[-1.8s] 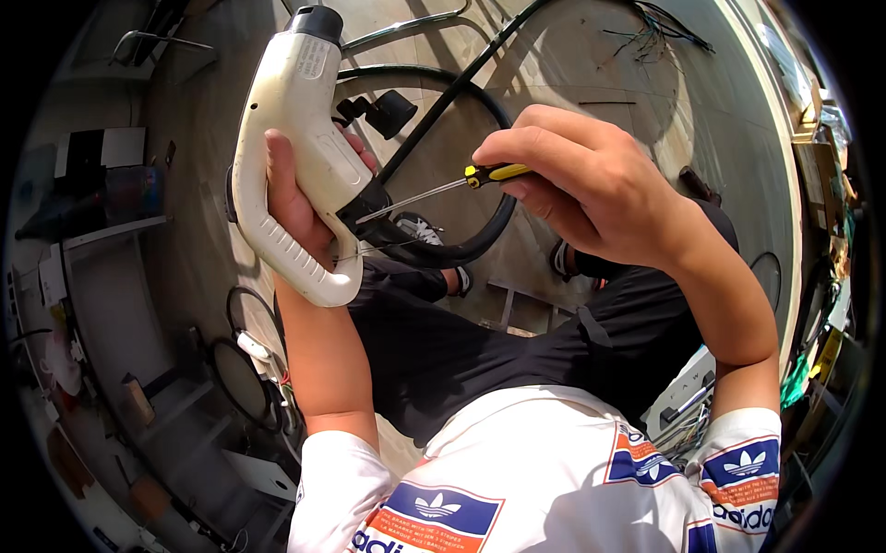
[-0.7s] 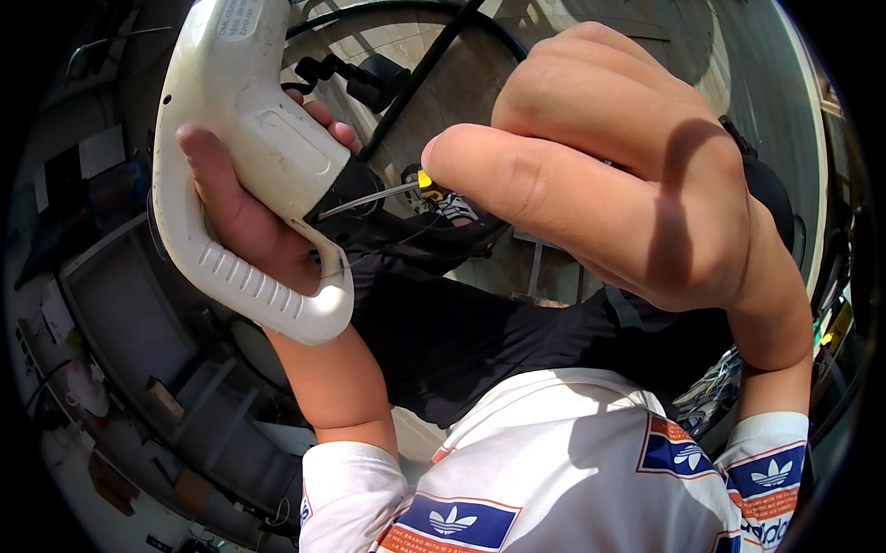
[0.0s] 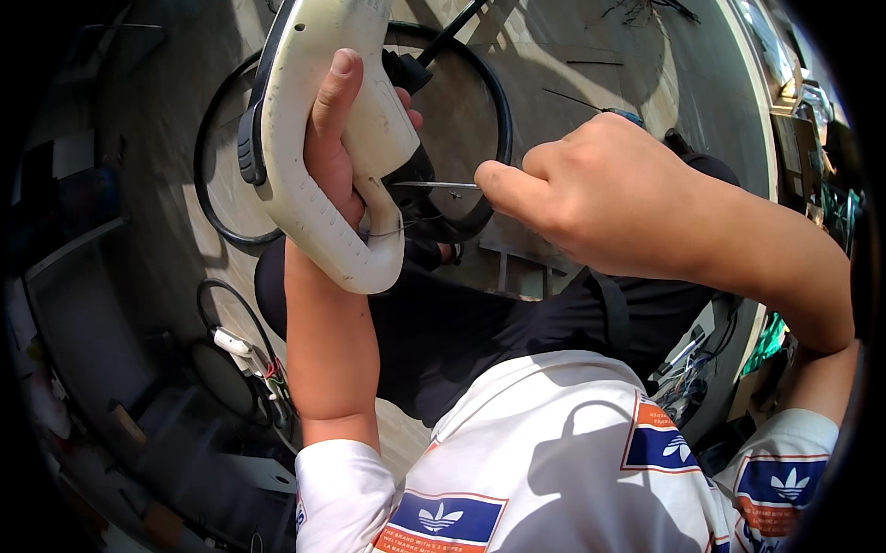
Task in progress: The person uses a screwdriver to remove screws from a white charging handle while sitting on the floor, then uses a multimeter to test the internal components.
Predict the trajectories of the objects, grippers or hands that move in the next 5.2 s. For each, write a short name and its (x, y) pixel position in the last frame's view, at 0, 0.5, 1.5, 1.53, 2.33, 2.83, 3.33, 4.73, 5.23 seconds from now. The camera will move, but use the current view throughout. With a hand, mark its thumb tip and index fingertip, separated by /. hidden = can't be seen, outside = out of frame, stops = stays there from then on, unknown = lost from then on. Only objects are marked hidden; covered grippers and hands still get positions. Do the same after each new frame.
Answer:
white charging handle with black cable: (325, 124) (347, 120) (480, 50) (478, 51) (393, 118) (399, 120) (401, 111) (405, 112) (384, 103)
yellow and black screwdriver: (468, 185) (480, 169) (548, 144) (546, 136) (531, 146) (517, 153) (517, 142) (528, 129) (517, 119)
left hand: (353, 46)/(377, 64) (385, 39)/(390, 48) (463, 51)/(459, 58) (466, 51)/(461, 59) (436, 34)/(438, 45) (436, 47)/(442, 65) (440, 44)/(437, 59) (451, 44)/(438, 54) (413, 26)/(427, 51)
right hand: (533, 203)/(523, 180) (540, 178)/(506, 162) (557, 154)/(558, 170) (554, 148)/(559, 161) (543, 156)/(541, 154) (532, 167)/(530, 159) (548, 145)/(527, 136) (548, 139)/(537, 125) (566, 127)/(511, 111)

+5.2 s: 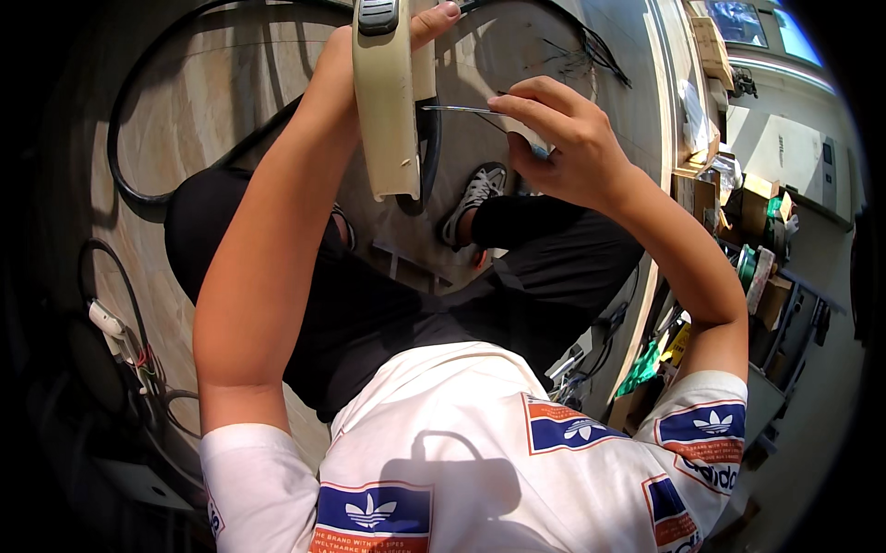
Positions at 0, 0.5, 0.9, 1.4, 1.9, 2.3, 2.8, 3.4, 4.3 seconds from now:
white charging handle with black cable: (386, 58) (380, 63) (366, 74) (360, 82) (481, 52) (488, 52) (374, 69) (362, 71) (370, 38)
yellow and black screwdriver: (487, 111) (481, 117) (468, 123) (467, 131) (536, 100) (538, 114) (468, 112) (450, 138) (466, 144)
left hand: (456, 5)/(439, 32) (460, 2)/(440, 23) (435, 12)/(423, 32) (431, 20)/(419, 36) (498, 23)/(497, 33) (481, 34)/(472, 43) (446, 32)/(432, 40) (448, 45)/(418, 38) (447, 20)/(415, 16)
right hand: (522, 129)/(491, 101) (511, 129)/(495, 113) (498, 141)/(484, 124) (475, 145)/(484, 162) (542, 110)/(517, 88) (537, 124)/(528, 109) (513, 131)/(491, 114) (460, 149)/(452, 153) (499, 161)/(487, 141)

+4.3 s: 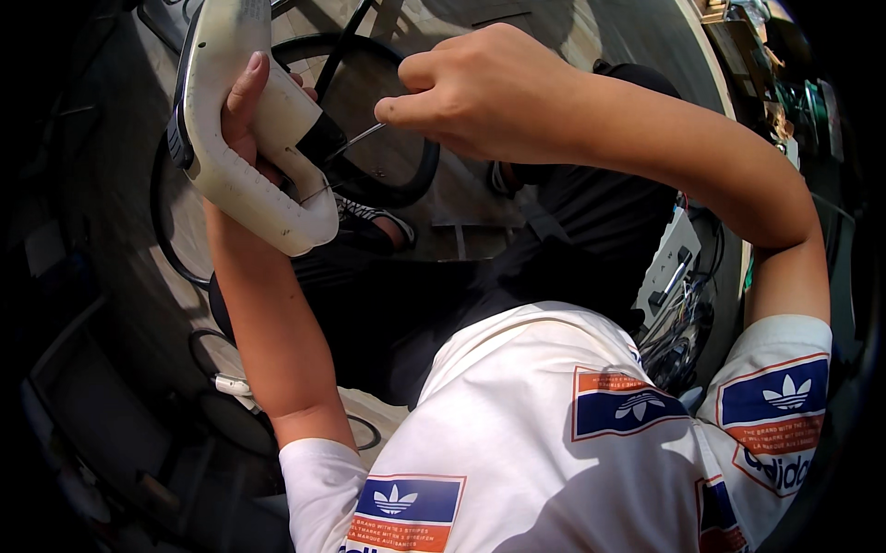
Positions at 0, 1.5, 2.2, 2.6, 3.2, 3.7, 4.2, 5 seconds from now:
white charging handle with black cable: (238, 111) (246, 109) (239, 116) (255, 99) (254, 109) (253, 112) (237, 112) (234, 117)
yellow and black screwdriver: (377, 127) (370, 139) (342, 156) (379, 135) (384, 137) (381, 130) (371, 129) (358, 128)
left hand: (265, 54)/(270, 55) (281, 50)/(281, 61) (273, 78)/(275, 82) (276, 72)/(283, 78) (275, 66)/(285, 72) (271, 68)/(284, 80) (254, 64)/(263, 61) (251, 64)/(253, 66)
right hand: (425, 119)/(396, 110) (423, 132)/(403, 121) (409, 145)/(369, 133) (395, 135)/(387, 128) (405, 137)/(403, 133) (425, 131)/(407, 121) (403, 127)/(408, 122) (402, 123)/(386, 115)

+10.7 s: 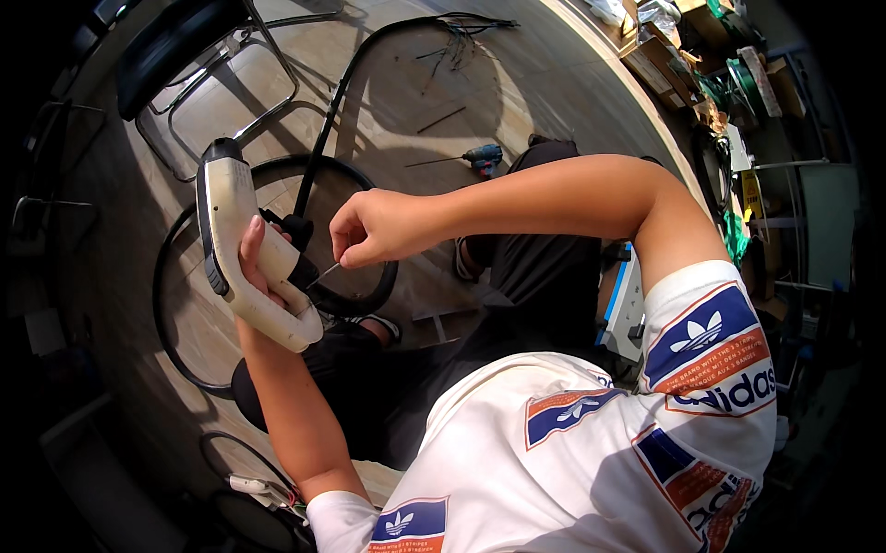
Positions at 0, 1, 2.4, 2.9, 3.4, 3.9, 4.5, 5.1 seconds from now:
yellow and black screwdriver: (338, 264) (340, 271) (345, 269) (342, 270) (341, 269) (335, 263) (335, 270) (345, 227)
left hand: (257, 216)/(259, 219) (259, 215)/(260, 220) (258, 220)/(263, 222) (251, 220)/(261, 227) (254, 224)/(261, 225) (248, 221)/(260, 226) (253, 218)/(250, 217) (239, 213)/(240, 210)
right hand: (348, 264)/(347, 262) (354, 274)/(355, 271) (357, 273)/(362, 263) (353, 274)/(364, 261) (346, 264)/(368, 266) (360, 257)/(364, 247) (338, 269)/(364, 268) (349, 234)/(383, 236)

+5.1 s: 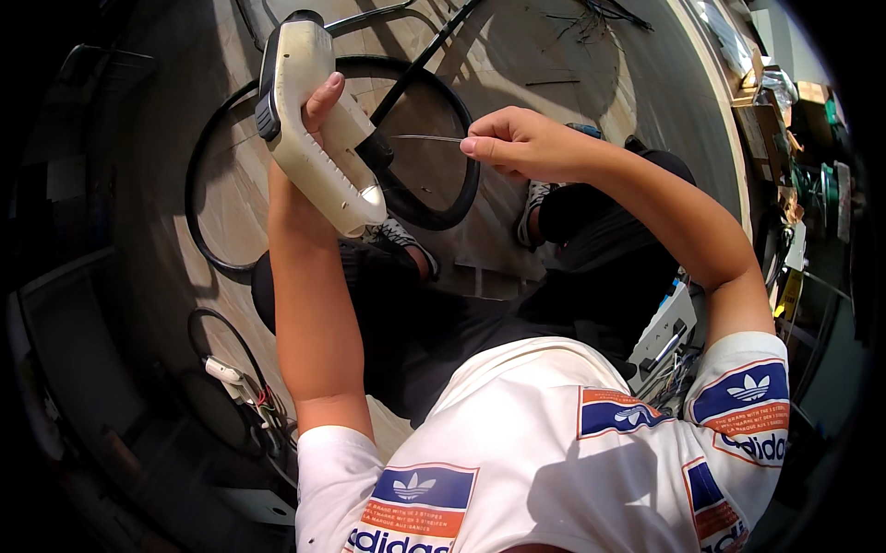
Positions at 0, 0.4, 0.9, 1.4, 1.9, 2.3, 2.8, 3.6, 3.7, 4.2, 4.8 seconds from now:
white charging handle with black cable: (307, 119) (430, 50) (393, 10) (263, 43) (279, 34) (284, 19) (299, 21) (366, 26) (363, 35) (387, 52) (394, 46)
yellow and black screwdriver: (457, 140) (494, 152) (465, 95) (373, 92) (430, 72) (417, 96) (427, 91) (475, 117) (482, 116) (499, 137) (506, 134)
left hand: (344, 76)/(338, 80) (395, 21)/(404, 25) (378, 37)/(388, 31) (273, 64)/(305, 70) (255, 99)/(305, 79) (273, 107)/(307, 85) (337, 147)/(324, 84) (452, 142)/(413, 95) (447, 153)/(413, 99) (448, 183)/(414, 90) (443, 178)/(424, 96)
right hand: (460, 148)/(493, 166) (456, 164)/(469, 142) (427, 98)/(463, 96) (346, 107)/(375, 119) (459, 91)/(459, 85) (456, 134)/(438, 103) (463, 129)/(464, 126) (500, 146)/(498, 134) (499, 135)/(492, 126) (517, 160)/(520, 144) (515, 139)/(500, 130)

